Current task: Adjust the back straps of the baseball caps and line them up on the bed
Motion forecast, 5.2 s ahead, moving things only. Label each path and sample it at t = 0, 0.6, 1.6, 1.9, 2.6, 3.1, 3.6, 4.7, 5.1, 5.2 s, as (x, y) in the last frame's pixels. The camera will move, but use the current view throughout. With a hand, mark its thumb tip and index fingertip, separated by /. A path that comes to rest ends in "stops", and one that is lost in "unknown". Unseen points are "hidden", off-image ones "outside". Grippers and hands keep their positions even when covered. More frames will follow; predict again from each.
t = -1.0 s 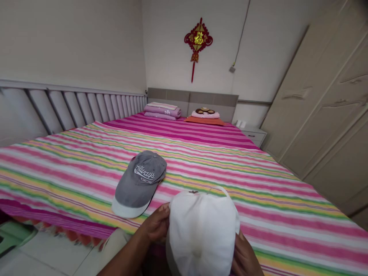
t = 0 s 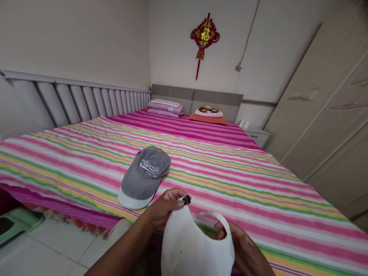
white cap with CK logo: (194, 249) (194, 254) (197, 254) (198, 256) (197, 261) (195, 262) (195, 264) (192, 263) stops
left hand: (184, 204)/(186, 198) (189, 207)/(191, 197) (201, 218)/(202, 204) (201, 216)/(203, 204) (200, 212)/(204, 203) (198, 215)/(205, 205) (201, 222)/(210, 206) (201, 225)/(199, 209) (202, 226)/(196, 213) (202, 227)/(196, 215)
right hand: (240, 231)/(221, 225) (226, 213)/(220, 219) (219, 211)/(217, 219) (220, 214)/(219, 225) (223, 216)/(230, 232) (216, 221)/(217, 234) (211, 220)/(214, 233) (208, 220)/(211, 231) stops

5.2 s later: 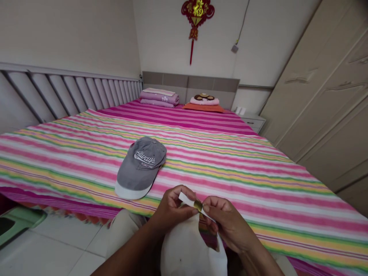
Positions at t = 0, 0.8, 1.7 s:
left hand: (198, 211)/(192, 200) (197, 197)/(197, 201) (189, 206)/(189, 207)

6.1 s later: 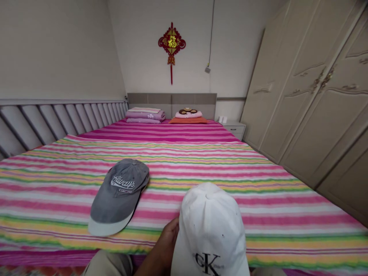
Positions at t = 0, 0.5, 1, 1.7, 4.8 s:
white cap with CK logo: (210, 232) (217, 232) (222, 219) (247, 182) (248, 192)
grey cap with Always lettering: (120, 190) (120, 190) (120, 190) (120, 190) (154, 160)
left hand: (183, 222)/(191, 217) (188, 238)/(192, 214) (197, 214)/(195, 198) (190, 224)/(192, 218) (140, 182)/(139, 171)

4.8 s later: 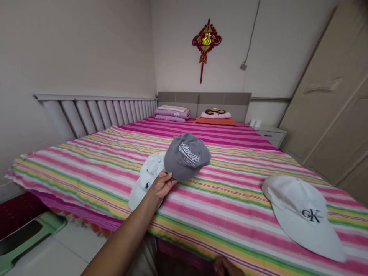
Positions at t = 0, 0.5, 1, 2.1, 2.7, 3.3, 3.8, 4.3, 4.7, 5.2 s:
grey cap with Always lettering: (187, 156) (224, 216) (234, 252) outside outside outside outside outside outside outside
left hand: (174, 174)/(173, 165) (197, 241)/(199, 226) (193, 236)/(206, 227) (210, 219)/(216, 217) (219, 224)/(219, 225) (223, 236)/(223, 235) (223, 237)/(223, 232) (221, 231)/(219, 226) (221, 233)/(220, 228) (220, 236)/(218, 230)

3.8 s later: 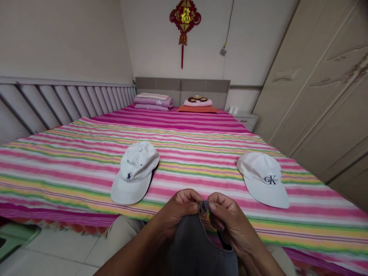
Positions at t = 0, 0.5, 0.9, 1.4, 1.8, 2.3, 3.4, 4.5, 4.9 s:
left hand: (201, 207)/(201, 203) (199, 203)/(198, 199) (199, 205)/(199, 201) (198, 208)/(198, 203) (196, 210)/(193, 202) (196, 205)/(193, 208) (194, 210)/(192, 209) (204, 218)/(205, 213) (202, 217)/(203, 212)
right hand: (209, 201)/(211, 207) (206, 200)/(209, 210) (206, 203)/(207, 212) (205, 207)/(208, 206) (203, 206)/(204, 205) (199, 216)/(197, 205) (203, 210)/(207, 213) (207, 201)/(206, 204) (206, 202)/(207, 205)

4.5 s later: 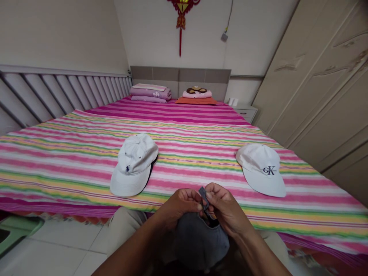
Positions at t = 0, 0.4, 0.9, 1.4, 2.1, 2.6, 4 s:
left hand: (203, 208)/(204, 203) (202, 207)/(203, 202) (198, 203)/(199, 200) (199, 203)/(197, 201) (198, 198)/(195, 198) (198, 197)/(196, 198) (198, 205)/(193, 200)
right hand: (206, 192)/(206, 195) (205, 193)/(206, 196) (203, 194)/(206, 195) (202, 202)/(208, 200) (202, 200)/(201, 200) (211, 195)/(207, 197) (201, 205)/(198, 196)

